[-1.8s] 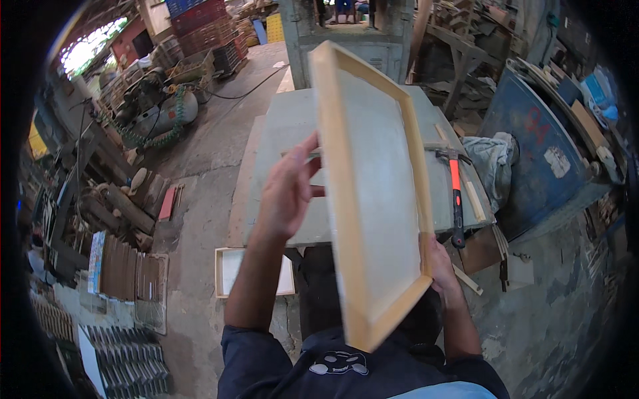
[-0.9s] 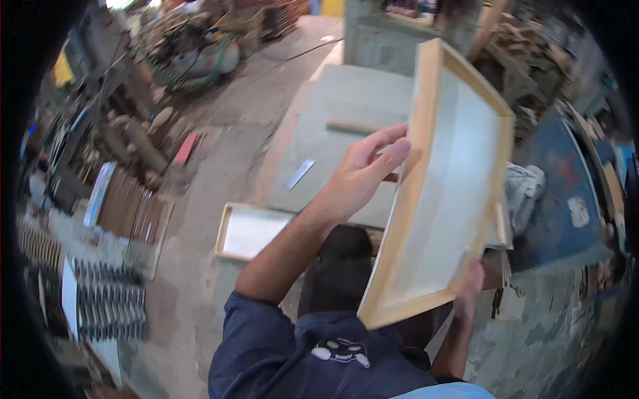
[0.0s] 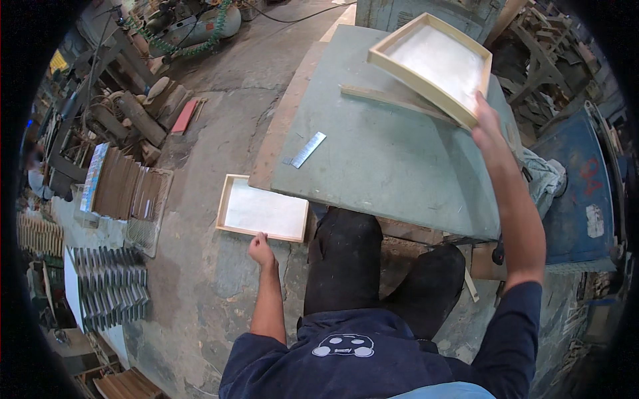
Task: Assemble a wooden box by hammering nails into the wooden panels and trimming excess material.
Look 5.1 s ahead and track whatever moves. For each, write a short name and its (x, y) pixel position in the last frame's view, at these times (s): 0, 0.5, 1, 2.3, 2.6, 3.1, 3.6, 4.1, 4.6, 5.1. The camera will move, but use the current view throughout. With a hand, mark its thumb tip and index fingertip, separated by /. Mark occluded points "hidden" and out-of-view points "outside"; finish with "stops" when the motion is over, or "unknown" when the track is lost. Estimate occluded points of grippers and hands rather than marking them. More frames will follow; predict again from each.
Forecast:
wooden tray with white base: (435, 66) (415, 59) (431, 63) stops
wooden tray with white base: (264, 209) (266, 211) (251, 210) (399, 145) (407, 144) (407, 143) (410, 151) (425, 131) (421, 148) (409, 162)
left hand: (259, 232)/(262, 232) (285, 232)/(278, 242) (238, 232)/(237, 235) (299, 168)/(320, 136) (322, 166)/(340, 131) (321, 162)/(343, 130) (329, 167)/(362, 134) (399, 193)/(403, 184) (424, 204)/(421, 200) (436, 267)/(449, 262)
right hand: (476, 89)/(469, 95) (444, 71)/(447, 82) (496, 106)/(486, 95) (491, 196)/(507, 160) (489, 200)/(503, 163) (487, 196)/(500, 162) (488, 214)/(503, 186) (508, 182)/(522, 155) (500, 203)/(515, 176) (465, 231)/(478, 216)

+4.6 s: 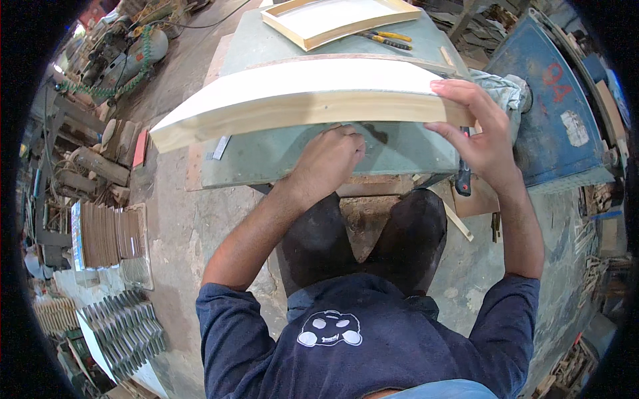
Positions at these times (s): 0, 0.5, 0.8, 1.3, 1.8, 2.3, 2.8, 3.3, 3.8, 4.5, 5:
wooden tray with white base: (315, 97) (321, 115) (321, 115) (329, 121) stops
claw hammer with orange and black handle: (464, 172) (464, 172) (464, 172) (464, 172) (464, 172) (464, 172) (464, 172) (464, 172) (462, 120) (473, 121) (479, 184)
left hand: (358, 154)/(354, 150) (377, 217)/(387, 207) (358, 157)/(369, 150) (378, 154)/(385, 151) (393, 155)/(397, 153) (392, 155)/(395, 154) (392, 156)/(395, 155) (392, 158)/(394, 156) (391, 156)/(392, 156) (392, 159)/(393, 157) (395, 164)/(396, 136)
right hand: (432, 124)/(437, 87) (409, 168)/(415, 147) (401, 174)/(405, 155) (427, 178)/(436, 142) (444, 175)/(459, 144) (446, 174)/(460, 146) (453, 160)/(466, 137) (446, 125)/(460, 102) (456, 125)/(470, 107) (465, 127)/(465, 111) (493, 220)/(487, 180)

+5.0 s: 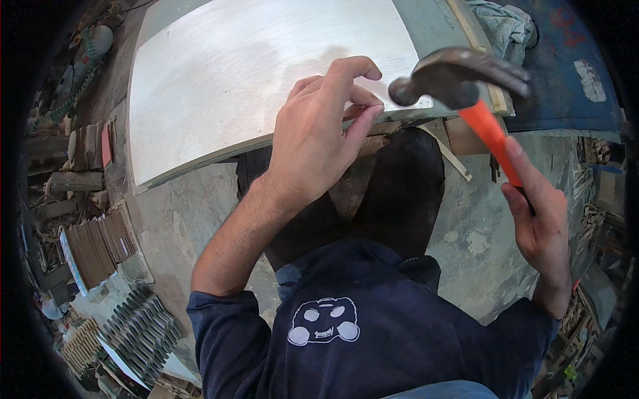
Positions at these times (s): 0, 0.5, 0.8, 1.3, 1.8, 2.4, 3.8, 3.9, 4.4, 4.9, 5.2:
claw hammer with orange and black handle: (494, 140) (476, 138) (470, 138) (488, 136) (494, 137) (540, 124) (477, 135) (491, 118) (472, 132) (481, 135) (470, 131)
left hand: (373, 110)/(370, 72) (372, 111)/(365, 72) (369, 110)/(362, 73) (353, 126)/(359, 103) (349, 121)/(354, 107) (355, 119)/(367, 100) (340, 122)/(371, 104) stops
right hand: (510, 188)/(507, 137) (509, 191)/(495, 141) (503, 191)/(488, 144) (502, 190)/(495, 140) (508, 196)/(501, 147) (532, 181)/(529, 122) (514, 191)/(502, 141) (517, 182)/(510, 131) (513, 195)/(500, 145) (512, 190)/(498, 135) (509, 196)/(492, 143)

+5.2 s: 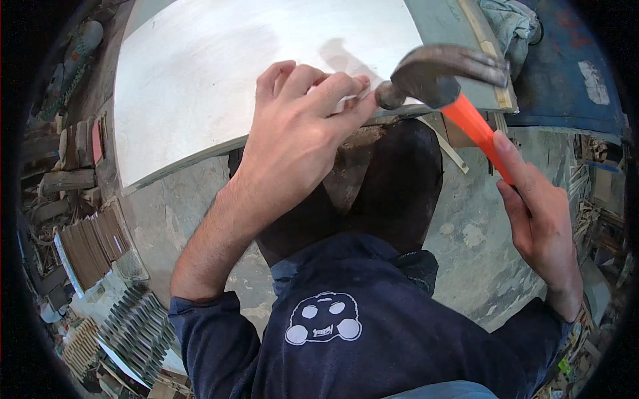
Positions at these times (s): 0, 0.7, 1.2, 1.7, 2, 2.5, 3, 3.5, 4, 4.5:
claw hammer with orange and black handle: (479, 130) (487, 120) (591, 131) (582, 169) (627, 170) (535, 161) (610, 173) (510, 161) (572, 167) (594, 179)
left hand: (340, 114)/(378, 97) (341, 117)/(366, 94) (356, 116)/(372, 94) (358, 126)/(362, 109) (365, 129)/(365, 113) (359, 128)/(358, 114) (356, 128)/(358, 112) (353, 125)/(357, 109) stops
right hand: (515, 198)/(502, 144) (521, 190)/(513, 131) (560, 201)/(575, 145) (546, 219)/(562, 167) (580, 222)/(610, 166) (545, 212)/(558, 150) (551, 229)/(580, 173) (525, 206)/(542, 146) (546, 217)/(571, 159) (550, 224)/(580, 167)

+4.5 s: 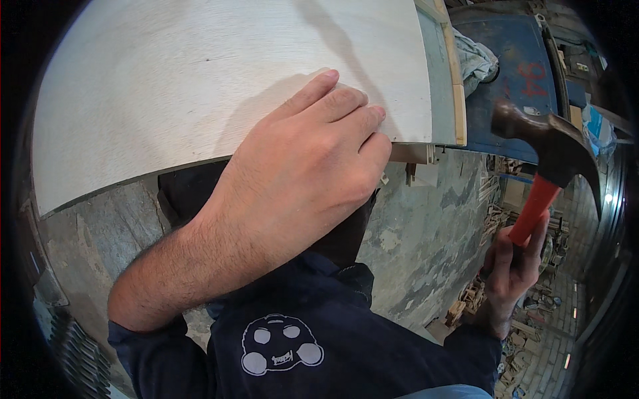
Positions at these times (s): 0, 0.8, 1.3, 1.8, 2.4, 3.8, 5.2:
wooden tray with white base: (228, 70) (228, 70) (228, 70) (228, 70) (228, 70) hidden (186, 287)
claw hammer with orange and black handle: (534, 209) (478, 159) (471, 179) (494, 192) (452, 90) hidden (449, 93)
left hand: (356, 151)/(363, 134) (341, 145)/(359, 129) (337, 141)/(355, 125) (336, 142)/(356, 125) (282, 141)/(327, 99) unknown
right hand: (494, 239)/(524, 200) (461, 189)/(480, 148) (463, 218)/(482, 181) (468, 217)/(499, 181) (431, 102)/(444, 73) (489, 114)/(538, 75) (331, 260)/(333, 220)

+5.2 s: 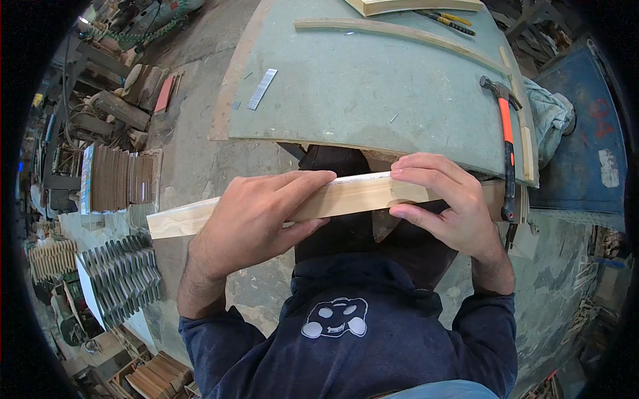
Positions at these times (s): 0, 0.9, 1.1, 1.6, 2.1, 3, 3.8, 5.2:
wooden tray with white base: (300, 201) (284, 202) (283, 201) (284, 202) (313, 202) (303, 192) (293, 188) (315, 191)
yellow and black cutting pliers: (446, 20) (446, 20) (446, 20) (446, 20) (446, 20) (446, 20) (453, 25) (448, 220)
left hand: (316, 224)/(331, 176) (249, 218)/(234, 131) (150, 160)/(209, 134) (155, 163)/(217, 144) (320, 245)/(306, 186) (326, 231)/(332, 180) (330, 219)/(332, 173) (357, 229)/(370, 181)
right hand: (395, 214)/(397, 173) (389, 215)/(397, 172) (393, 211)/(401, 167) (395, 216)/(404, 172) (379, 233)/(394, 184) (473, 127)/(474, 131) (468, 36)/(460, 31) (472, 236)/(461, 226)

